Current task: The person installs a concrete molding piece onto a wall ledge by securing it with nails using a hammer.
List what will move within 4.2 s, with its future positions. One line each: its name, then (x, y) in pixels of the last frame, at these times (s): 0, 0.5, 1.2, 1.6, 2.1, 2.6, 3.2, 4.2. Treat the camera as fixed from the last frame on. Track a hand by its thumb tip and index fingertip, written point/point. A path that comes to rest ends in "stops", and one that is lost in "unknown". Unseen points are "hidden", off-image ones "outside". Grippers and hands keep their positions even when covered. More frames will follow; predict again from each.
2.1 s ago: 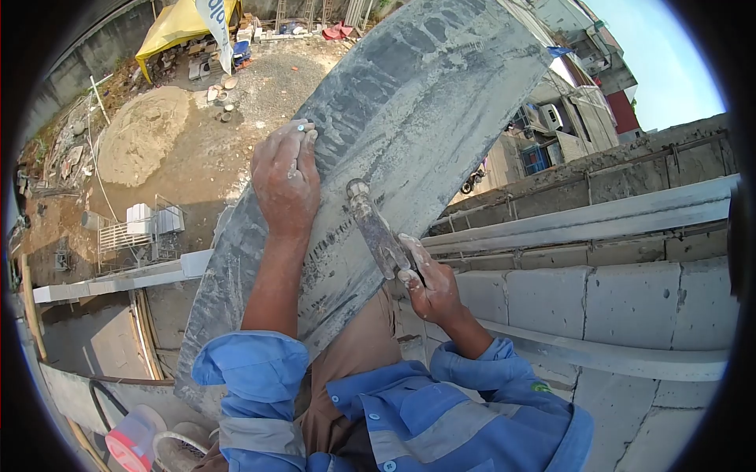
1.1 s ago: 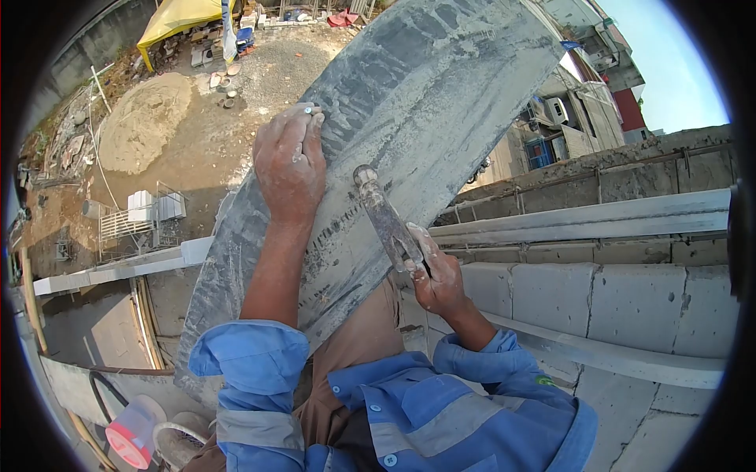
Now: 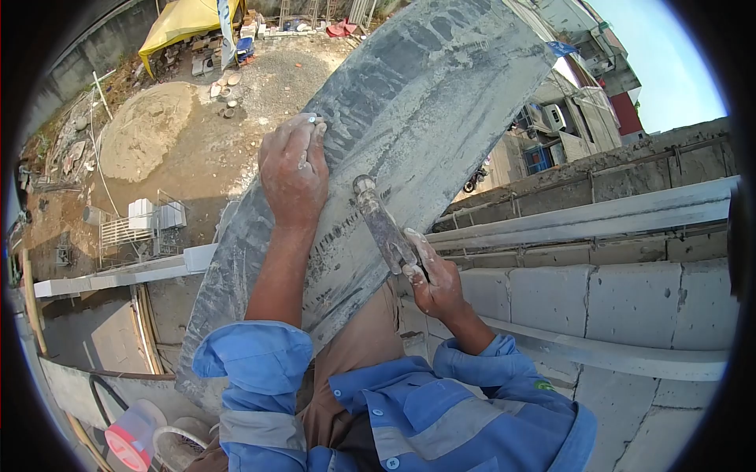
long gray cement-stained board: (369, 183) (369, 182) (341, 206) (331, 213) (328, 220) (331, 222) (328, 217) (323, 227)
claw hammer: (386, 234) (388, 233) (413, 211) (411, 128) (390, 128) (421, 137) (383, 157) (620, 142)
left hand: (319, 129)/(316, 126) (319, 129)/(315, 127) (317, 133)/(311, 125) (317, 137)/(310, 126) (316, 136)/(308, 127) (317, 146)/(305, 125) (318, 135)/(311, 124) (326, 177)/(257, 151)
right hand: (412, 270)/(411, 234) (414, 270)/(411, 234) (427, 258)/(423, 224) (436, 224)/(437, 154) (411, 217)/(406, 160) (445, 224)/(440, 187) (418, 205)/(421, 176) (564, 305)/(545, 205)

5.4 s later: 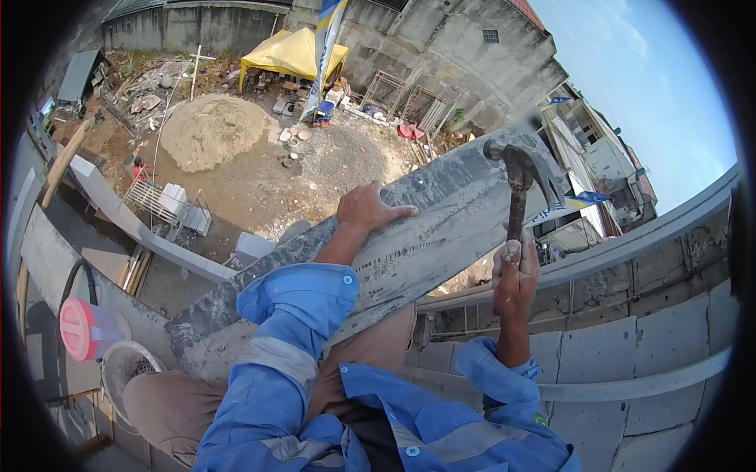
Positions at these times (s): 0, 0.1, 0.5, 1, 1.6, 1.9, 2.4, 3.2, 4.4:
long gray cement-stained board: (396, 245) (396, 246) (393, 248) (390, 247) (390, 247) (386, 248) (335, 272) (230, 189) (214, 444)
claw hammer: (517, 203) (563, 200) (447, 219) (480, 266) (467, 261) (456, 268) (446, 257) (559, 192) (262, 322)
left hand: (416, 217)/(375, 193) (416, 217)/(375, 193) (417, 216)/(375, 196) (409, 197)/(413, 181) (403, 194)/(391, 187) (352, 217)/(329, 211) (321, 228)/(294, 231) unknown
right hand: (503, 249)/(500, 240) (533, 245)/(524, 225) (451, 253)/(455, 244) (480, 297)/(478, 291) (467, 287)/(469, 282) (454, 294)/(453, 291) (425, 274)/(427, 275) (534, 167)/(519, 191) (269, 345)/(268, 346)

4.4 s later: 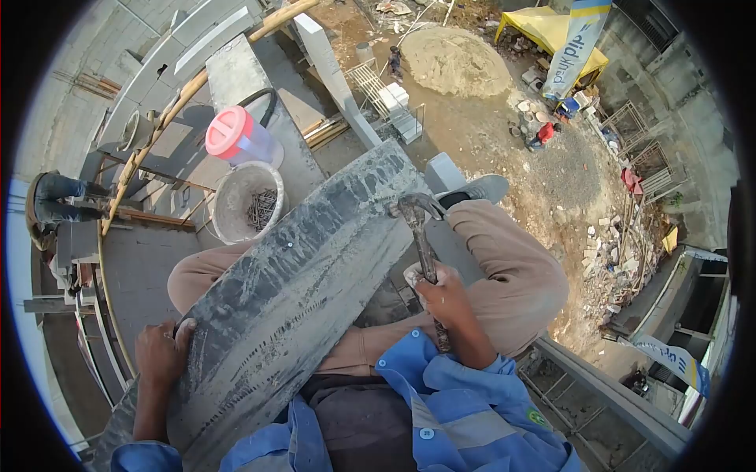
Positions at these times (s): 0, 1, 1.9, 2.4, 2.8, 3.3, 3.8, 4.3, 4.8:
long gray cement-stained board: (278, 313) (307, 289) (311, 295) (303, 330) (305, 323) (304, 325) (309, 319) (308, 315) (309, 313)
claw hammer: (425, 254) (465, 170) (461, 185) stops
left hand: (189, 324)/(174, 337) (217, 309)/(208, 312) (267, 267)/(256, 271) (240, 219)/(247, 204) (268, 237)/(267, 206) (262, 243)/(266, 240) (265, 228)/(270, 220) (263, 207)/(268, 209) (257, 214)/(267, 213)
right hand: (413, 278)/(411, 277) (455, 182)/(463, 182) (452, 196)/(460, 198) (455, 197)/(464, 198) stops

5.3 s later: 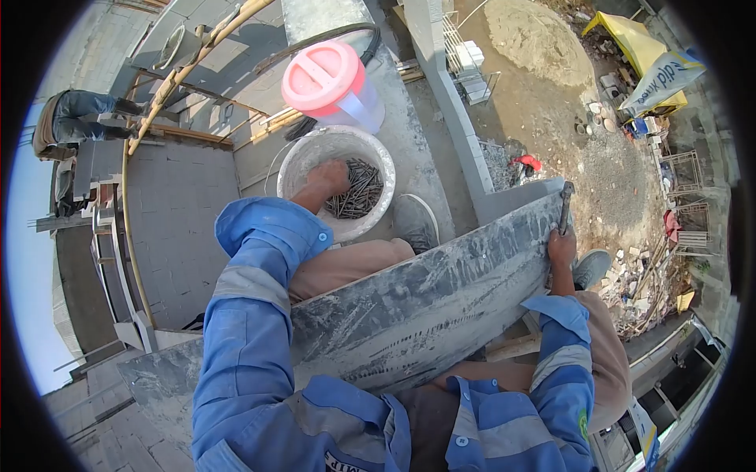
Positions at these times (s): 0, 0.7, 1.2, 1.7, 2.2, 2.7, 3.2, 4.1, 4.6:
long gray cement-stained board: (384, 319) (388, 315) (405, 309) (463, 284) (496, 285) stops
claw hammer: (563, 216) (565, 215) (566, 219) (569, 222) (566, 224) (587, 230) (600, 218) (602, 218) (610, 219)
steel nail: hidden (358, 179) (359, 190) (547, 194) (561, 191) (563, 196) (562, 200) stops
left hand: (344, 180)/(341, 174) (360, 179)/(356, 180) (355, 173)/(352, 178) (554, 184)/(551, 183) (565, 194)/(567, 188) (564, 199)/(566, 190) (565, 203)/(569, 187) (561, 202)/(568, 181) (563, 201)/(570, 176)
right hand: (554, 226)/(562, 229) (555, 227)/(561, 229) (555, 227)/(558, 231) (558, 229)/(557, 231) (557, 230)/(559, 238) (577, 233)/(573, 241) (594, 228)/(590, 226) (598, 227)/(593, 224) (603, 227)/(597, 225)

